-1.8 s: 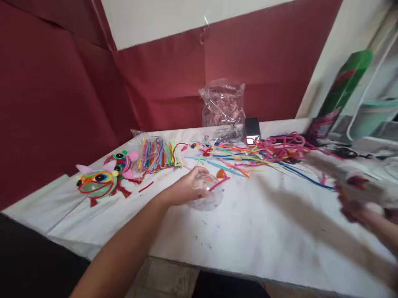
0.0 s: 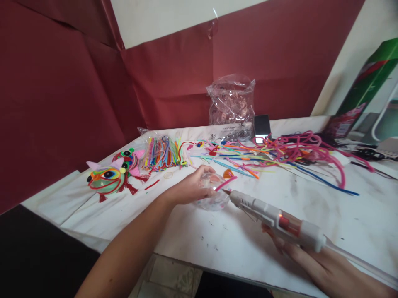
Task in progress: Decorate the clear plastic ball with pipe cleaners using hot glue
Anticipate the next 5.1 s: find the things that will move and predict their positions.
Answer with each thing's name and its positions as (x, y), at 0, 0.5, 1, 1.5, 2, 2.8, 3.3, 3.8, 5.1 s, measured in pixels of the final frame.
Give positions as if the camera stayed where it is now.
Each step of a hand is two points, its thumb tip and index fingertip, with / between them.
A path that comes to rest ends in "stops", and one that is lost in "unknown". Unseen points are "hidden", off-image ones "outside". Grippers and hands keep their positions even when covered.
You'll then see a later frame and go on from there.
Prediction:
right hand: (286, 239)/(274, 234) (284, 241)/(279, 244) (285, 240)/(281, 243) (283, 236)/(285, 246) (283, 238)/(288, 248) (280, 240)/(277, 245) (284, 237)/(282, 243) (284, 233)/(273, 230) (286, 232)/(272, 227)

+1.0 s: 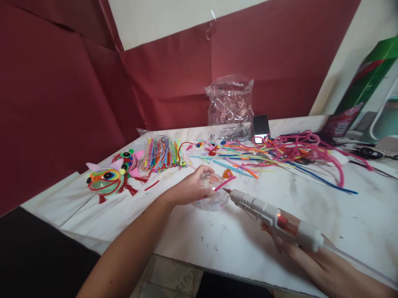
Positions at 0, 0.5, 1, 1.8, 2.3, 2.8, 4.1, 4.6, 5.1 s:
white hot glue gun: (275, 218) (275, 218) (274, 219) (271, 221) (275, 217) (273, 217) (275, 213) (276, 216) (277, 209)
right hand: (284, 239)/(280, 243) (282, 236)/(284, 245) (281, 238)/(287, 248) (279, 240)/(276, 245) (282, 236)/(281, 243) (283, 233)/(272, 229) (285, 232)/(271, 227) (288, 237)/(273, 228) (289, 226)/(273, 228)

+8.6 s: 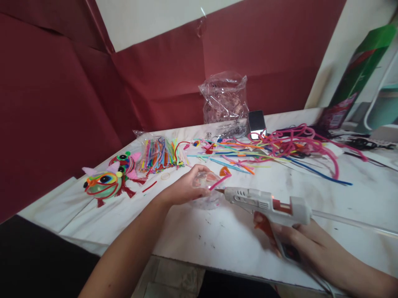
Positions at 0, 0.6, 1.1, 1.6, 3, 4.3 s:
white hot glue gun: (269, 206) (297, 186) (317, 184) stops
pink pipe cleaner: (218, 183) (218, 181) (217, 182) (217, 192) (216, 194) (217, 195)
right hand: (277, 219)/(278, 236) (313, 206)/(309, 202) (330, 194)/(319, 188) (232, 187)/(232, 195) (234, 189)/(236, 196) (231, 191)/(236, 201)

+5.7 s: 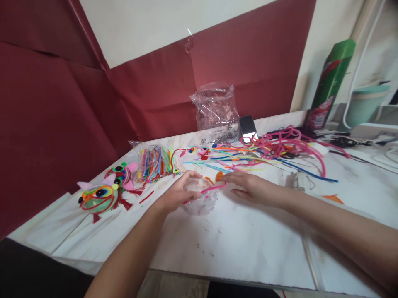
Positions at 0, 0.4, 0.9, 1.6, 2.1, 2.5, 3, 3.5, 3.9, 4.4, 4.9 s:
clear plastic ball: (201, 198) (199, 195) (199, 195) (200, 194) (207, 196) (206, 195) (208, 196) (208, 198) (212, 201) stops
pink pipe cleaner: (210, 189) (212, 187) (211, 186) (206, 183) (214, 180) (215, 177) (215, 178) (215, 187) (220, 198) stops
left hand: (209, 195)/(210, 178) (208, 190)/(207, 176) (208, 191)/(207, 176) (207, 188)/(206, 174) (209, 186)/(208, 174) (209, 185)/(207, 174) (210, 187)/(208, 176) (217, 192)/(213, 177) (226, 203)/(220, 182) (223, 197)/(221, 178) (225, 200)/(219, 180)
right hand: (241, 187)/(229, 184) (238, 187)/(235, 191) (239, 182)/(246, 192) (243, 166)/(246, 171) (234, 182)/(234, 182) (236, 175)/(238, 180) (240, 169)/(248, 177) (240, 174)/(237, 174) (232, 194)/(239, 198) (232, 192)/(240, 197) (229, 193)/(236, 198)

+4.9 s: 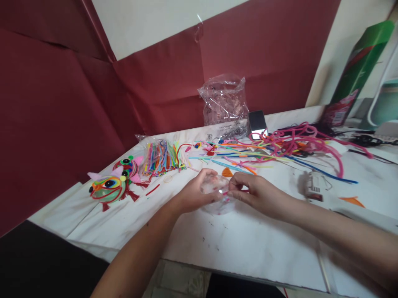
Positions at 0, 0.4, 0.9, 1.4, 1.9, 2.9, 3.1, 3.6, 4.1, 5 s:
clear plastic ball: (218, 195) (217, 194) (213, 186) (219, 186) (221, 190) (219, 190) (219, 190) (219, 191) stops
pink pipe cleaner: (226, 194) (225, 187) (216, 171) (233, 187) (233, 193) (230, 186) (232, 187) (233, 188) (233, 188) (235, 189)
left hand: (233, 195)/(226, 175) (227, 192)/(222, 173) (214, 179)/(214, 166) (230, 199)/(221, 168) (235, 205)/(228, 172) (227, 199)/(222, 169) (227, 201)/(222, 169) (228, 201)/(223, 170) (228, 201)/(224, 170) (232, 201)/(226, 172)
right hand: (237, 189)/(244, 193) (244, 180)/(243, 182) (306, 170)/(301, 169) (300, 189)/(292, 183) (256, 183)/(259, 189) (267, 172)/(259, 175) (264, 178)/(261, 182) (264, 176)/(260, 182) (265, 175)/(259, 182) (271, 173)/(264, 181)

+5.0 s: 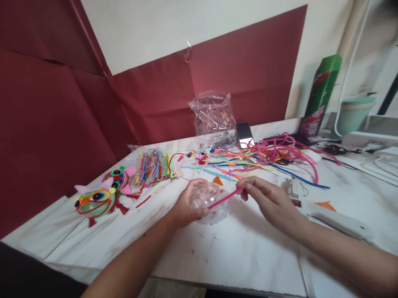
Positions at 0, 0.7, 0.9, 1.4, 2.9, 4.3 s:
clear plastic ball: (210, 203) (209, 201) (208, 201) (205, 198) (210, 210) (210, 212)
pink pipe cleaner: (223, 199) (224, 199) (221, 193) (213, 187) (218, 216) (221, 216)
left hand: (219, 211)/(215, 183) (219, 211)/(213, 181) (215, 205)/(211, 181) (210, 198)/(206, 177) (216, 227)/(222, 191) (222, 223)/(219, 193)
right hand: (253, 184)/(248, 191) (248, 184)/(248, 192) (255, 181)/(249, 172) unknown

